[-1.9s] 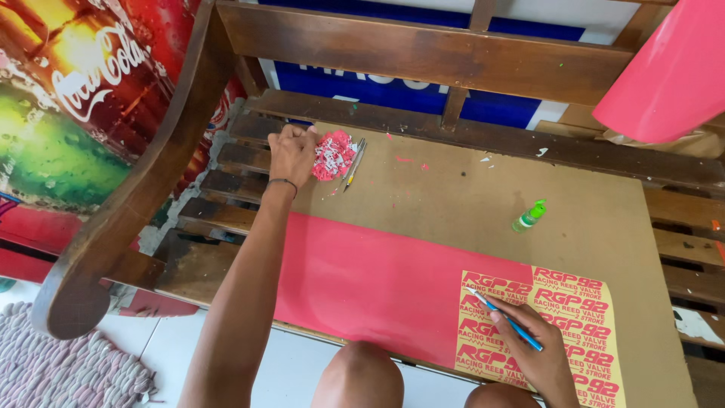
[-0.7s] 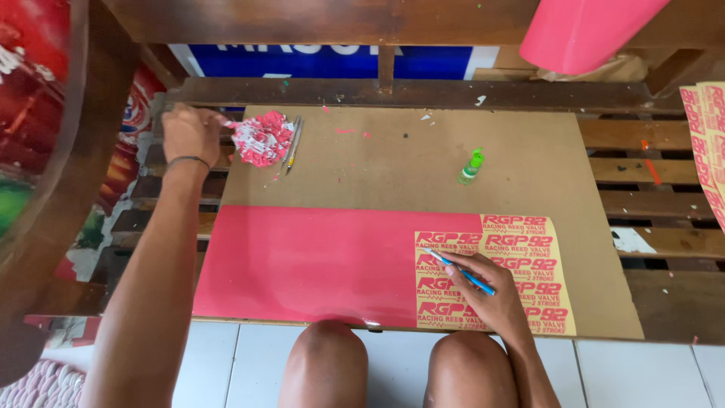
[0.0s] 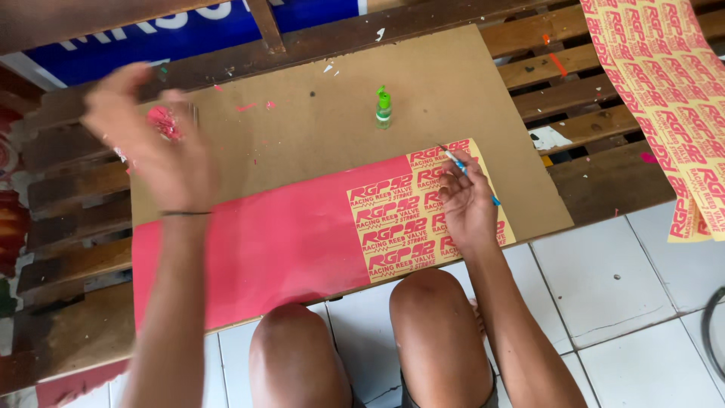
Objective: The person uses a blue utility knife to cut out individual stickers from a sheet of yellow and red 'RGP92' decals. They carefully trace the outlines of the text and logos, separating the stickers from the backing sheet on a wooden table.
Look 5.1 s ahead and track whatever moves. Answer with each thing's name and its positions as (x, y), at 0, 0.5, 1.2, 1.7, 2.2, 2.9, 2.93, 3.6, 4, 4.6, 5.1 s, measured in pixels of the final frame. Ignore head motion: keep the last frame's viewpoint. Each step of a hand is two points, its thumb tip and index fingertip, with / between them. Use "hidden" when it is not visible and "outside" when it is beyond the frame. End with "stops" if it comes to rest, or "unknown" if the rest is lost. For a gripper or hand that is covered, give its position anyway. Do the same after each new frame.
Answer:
blue utility knife: (469, 173) (527, 206) (451, 194) stops
strip of pink and white waste vinyl: hidden hidden (401, 167) (399, 169) (398, 170) (398, 173) (398, 172) (397, 167) (394, 165) (390, 162) (387, 166)
left hand: (161, 94)/(147, 69) (390, 144)/(374, 128) (398, 184)/(400, 169) (402, 179)/(400, 173) (405, 178)/(401, 173) (408, 177)/(402, 173) (408, 176)/(402, 173) (395, 170)/(396, 170) (390, 167)/(390, 165) (383, 166)/(395, 160) (385, 163)/(385, 163)
right hand: (469, 167)/(457, 153) (527, 192)/(509, 183) (423, 188)/(424, 178) stops

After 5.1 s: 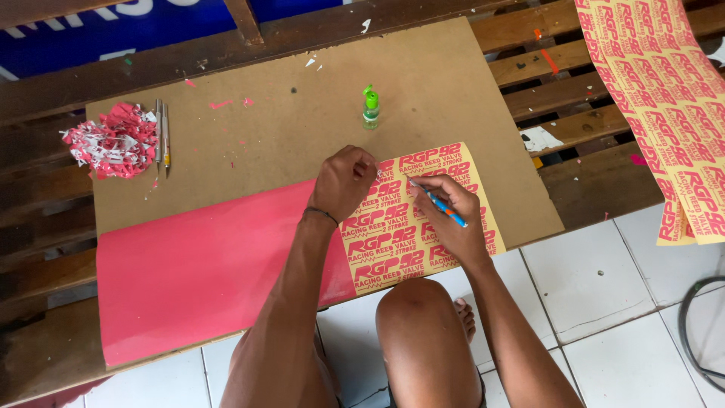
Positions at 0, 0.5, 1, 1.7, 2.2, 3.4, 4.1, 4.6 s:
blue utility knife: (438, 204) (425, 185) (427, 184) (429, 185) (433, 194) (423, 193) stops
right hand: (414, 193)/(413, 180) (400, 179)/(399, 172) (403, 176)/(401, 172) (403, 176)/(401, 171) (401, 189)/(400, 184) (394, 189)/(392, 181) stops

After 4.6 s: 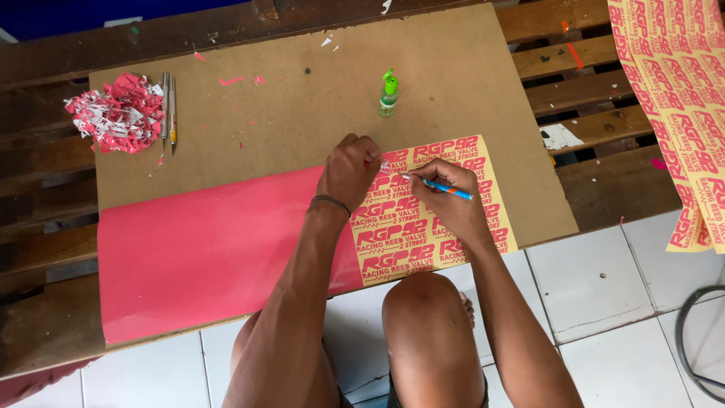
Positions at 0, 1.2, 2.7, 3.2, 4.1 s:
strip of pink and white waste vinyl: (383, 165) (381, 167) (380, 168) (380, 166) (368, 162)

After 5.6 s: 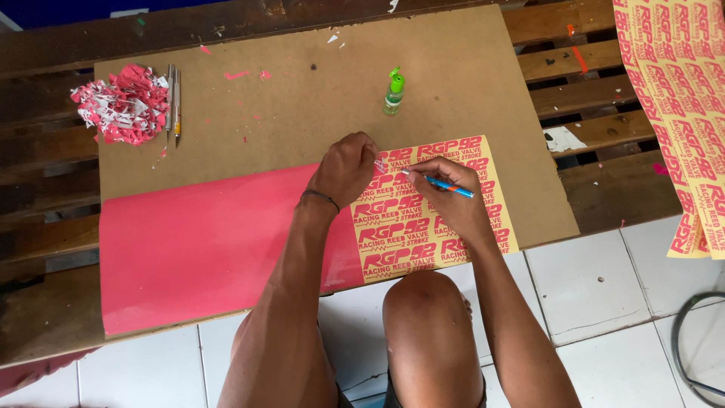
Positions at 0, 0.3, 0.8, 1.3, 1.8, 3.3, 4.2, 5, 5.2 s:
left hand: (368, 151)/(372, 154) (379, 144)/(372, 155) (374, 166)/(377, 151) (372, 165)/(376, 153) stops
right hand: (412, 178)/(407, 168) (406, 183)/(402, 174) (404, 184)/(399, 176) stops

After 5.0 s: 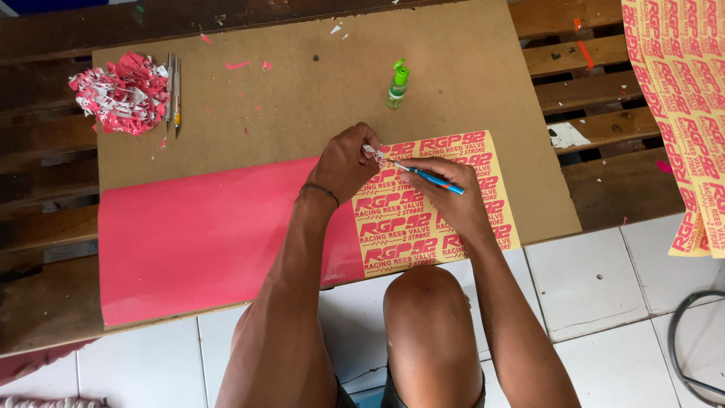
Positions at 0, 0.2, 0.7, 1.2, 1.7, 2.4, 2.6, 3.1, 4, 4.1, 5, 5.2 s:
blue utility knife: (429, 177) (428, 176) (430, 177) (432, 179) (423, 186) (417, 192) (415, 196) (420, 184) stops
left hand: (370, 161)/(375, 150) (370, 161)/(375, 150) (369, 162)/(374, 150) (366, 162)/(369, 151) (364, 159)/(366, 149) (364, 159)/(364, 149) (363, 158)/(365, 148) (362, 158)/(363, 148) (361, 160)/(364, 149) (361, 160)/(364, 149) (358, 159)/(357, 150) (357, 160)/(356, 151)
right hand: (403, 178)/(398, 162) (402, 178)/(398, 165) (404, 176)/(400, 162) (405, 177)/(401, 165) (403, 173)/(389, 154) (396, 179)/(377, 162) (393, 183)/(376, 168) (403, 179)/(395, 162) (402, 184)/(392, 168) (403, 183)/(391, 169) (405, 184)/(394, 170) (409, 181)/(397, 165)

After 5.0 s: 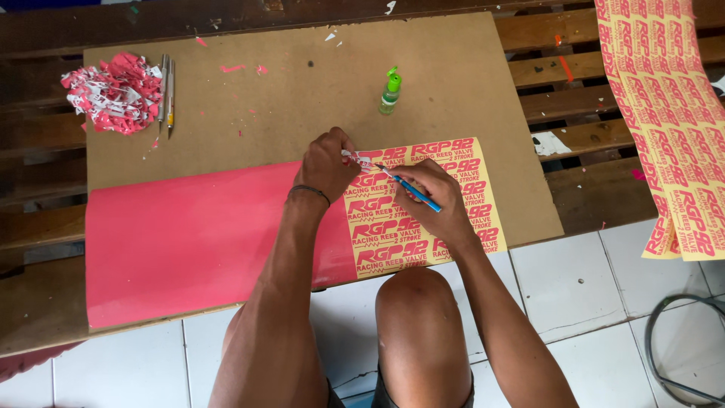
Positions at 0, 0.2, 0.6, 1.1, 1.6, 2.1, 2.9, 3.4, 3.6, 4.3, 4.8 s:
blue utility knife: (411, 189) (414, 189) (400, 202) (460, 179) (414, 181) stops
strip of pink and white waste vinyl: (357, 159) (356, 160) (358, 160) (356, 158) (358, 158) (351, 156) (350, 155) (349, 156) (349, 156) (346, 153) (340, 155)
right hand: (396, 188)/(386, 174) (401, 185)/(389, 169) (383, 189)/(368, 175) (439, 154)/(433, 140) (377, 175)/(371, 172) (375, 172)/(374, 165) (381, 167)/(378, 165) stops

